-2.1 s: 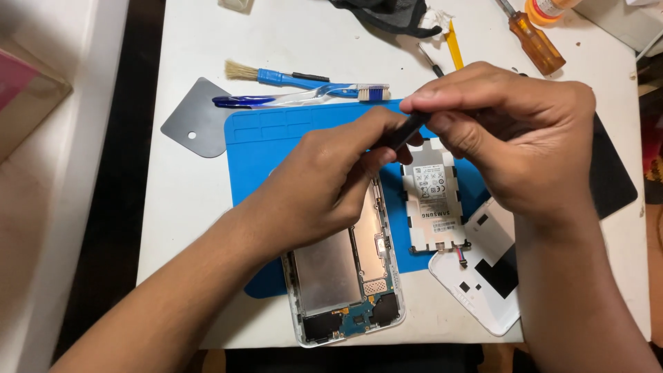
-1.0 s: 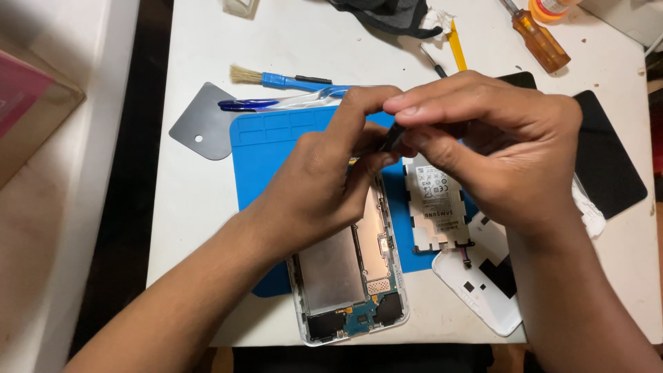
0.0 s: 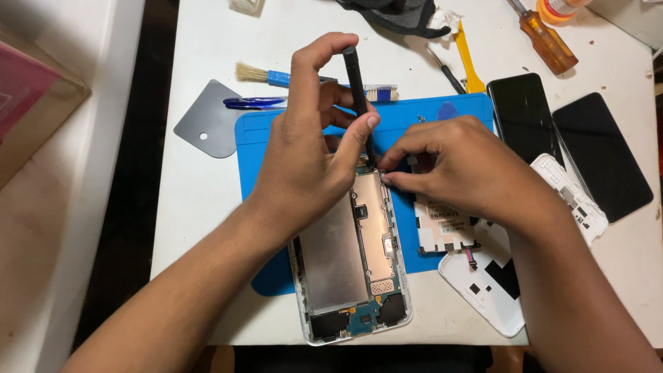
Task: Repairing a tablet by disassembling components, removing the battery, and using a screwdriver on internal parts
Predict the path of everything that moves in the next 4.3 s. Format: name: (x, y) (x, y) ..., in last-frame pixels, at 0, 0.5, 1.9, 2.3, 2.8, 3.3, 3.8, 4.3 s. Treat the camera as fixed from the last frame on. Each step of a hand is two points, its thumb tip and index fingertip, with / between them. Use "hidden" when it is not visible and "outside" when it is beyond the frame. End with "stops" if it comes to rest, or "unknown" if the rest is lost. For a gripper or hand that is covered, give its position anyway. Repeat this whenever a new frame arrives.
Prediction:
black precision screwdriver: (360, 104) (352, 101) (378, 112) (377, 112) (382, 115) (389, 133) (396, 152) (394, 148)
left hand: (374, 119)/(350, 44) (367, 107)/(334, 46) (386, 134)/(380, 60) (381, 134)/(376, 62) (387, 141)/(386, 67) (395, 162)/(438, 127) (423, 175)/(433, 125) (415, 155)/(434, 127)
right hand: (387, 182)/(382, 173) (390, 183)/(385, 175) (393, 180)/(395, 177) (390, 180)/(391, 176) (393, 180)/(390, 173) (387, 182)/(397, 180) (384, 192)/(389, 180) (385, 184)/(383, 171)

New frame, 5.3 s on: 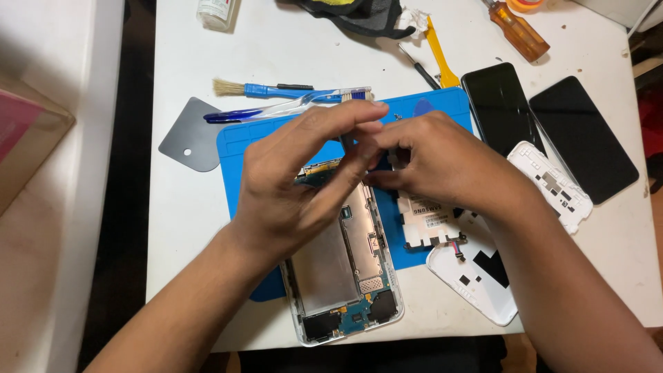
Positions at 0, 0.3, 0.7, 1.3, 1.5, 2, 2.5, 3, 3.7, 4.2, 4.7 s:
black precision screwdriver: (349, 142) (354, 139) (340, 136) (340, 135) (339, 135) (338, 134) (358, 147) (357, 147) (338, 134) (347, 133) (320, 119)
left hand: (374, 144)/(379, 113) (366, 141)/(391, 108) (354, 144)/(379, 98) (379, 143)/(379, 113) (367, 144)/(391, 113) (356, 141)/(368, 108) (379, 149)/(388, 104) (382, 142)/(375, 132) (352, 137)/(365, 100) (355, 154)/(382, 111) (329, 125)/(329, 65)
right hand: (369, 185)/(364, 172) (369, 181)/(367, 175) (371, 183)/(368, 178) (367, 180)/(373, 176) (371, 183)/(368, 170) (370, 184)/(363, 172) (368, 178)/(391, 182) (368, 181)/(369, 173) (416, 105)/(411, 101) (411, 119)/(411, 115) (408, 124)/(403, 120)

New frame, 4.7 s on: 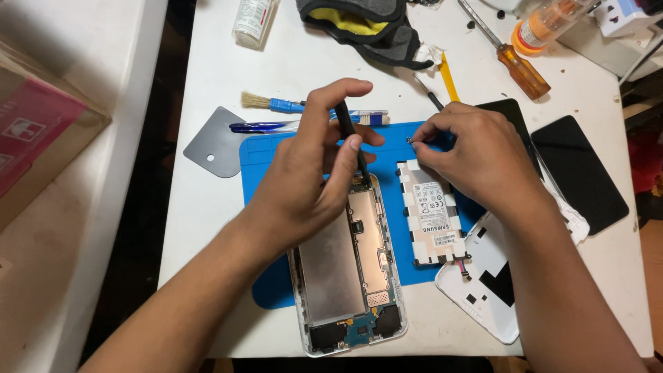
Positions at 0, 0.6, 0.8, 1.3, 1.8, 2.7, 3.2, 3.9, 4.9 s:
black precision screwdriver: (350, 137) (338, 132) (335, 132) (332, 134) (330, 131) (316, 113) (314, 110) (312, 109) (317, 112)
left hand: (358, 143)/(364, 89) (343, 124)/(337, 85) (338, 121)/(331, 83) (334, 119)/(324, 88) (329, 116)/(318, 84) (317, 100)/(299, 62) (317, 99)/(299, 60) (318, 99)/(297, 63) (323, 102)/(305, 65)
right hand: (421, 146)/(416, 143) (411, 145)/(417, 144) (410, 149)/(414, 144) (380, 196)/(373, 182) (379, 201)/(375, 183) (426, 140)/(415, 128) (413, 146)/(413, 141) (416, 150)/(412, 142) (405, 141)/(406, 134)

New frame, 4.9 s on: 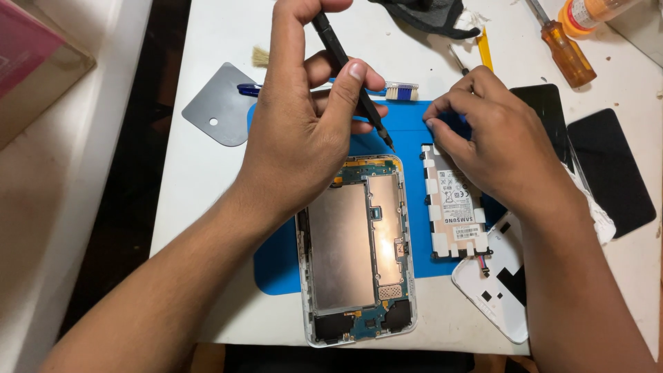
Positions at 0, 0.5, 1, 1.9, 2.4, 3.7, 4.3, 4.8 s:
black precision screwdriver: (352, 77) (349, 77) (350, 76) (352, 81) (356, 81) (353, 70) (403, 77) (430, 91)
tiny metal screw: hidden hidden hidden hidden hidden (465, 102) (489, 80) (508, 76)
left hand: (361, 65)/(344, 15) (355, 63)/(345, 12) (357, 65)/(347, 10) (359, 66)/(349, 12) (364, 67)/(351, 19) (348, 55)/(309, 47) (384, 90)/(340, 78) (404, 115)/(367, 113)
right hand: (433, 123)/(435, 116) (437, 121)/(434, 112) (444, 123)/(436, 113) (443, 131)/(444, 123) (463, 113)/(455, 110) (464, 108)/(477, 92) (492, 83)/(502, 67) (502, 87)/(518, 69)

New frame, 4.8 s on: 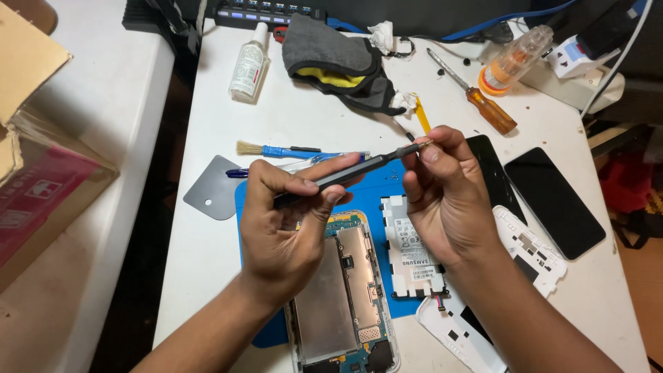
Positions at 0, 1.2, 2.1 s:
black precision screwdriver: (350, 173) (349, 173) (327, 166)
tiny metal screw: (428, 144) (425, 152) (405, 155)
left hand: (335, 191)/(307, 193) (332, 190)/(304, 189) (324, 171)/(295, 165)
right hand: (424, 152)/(435, 138) (431, 157)/(438, 139) (407, 157)/(413, 147)

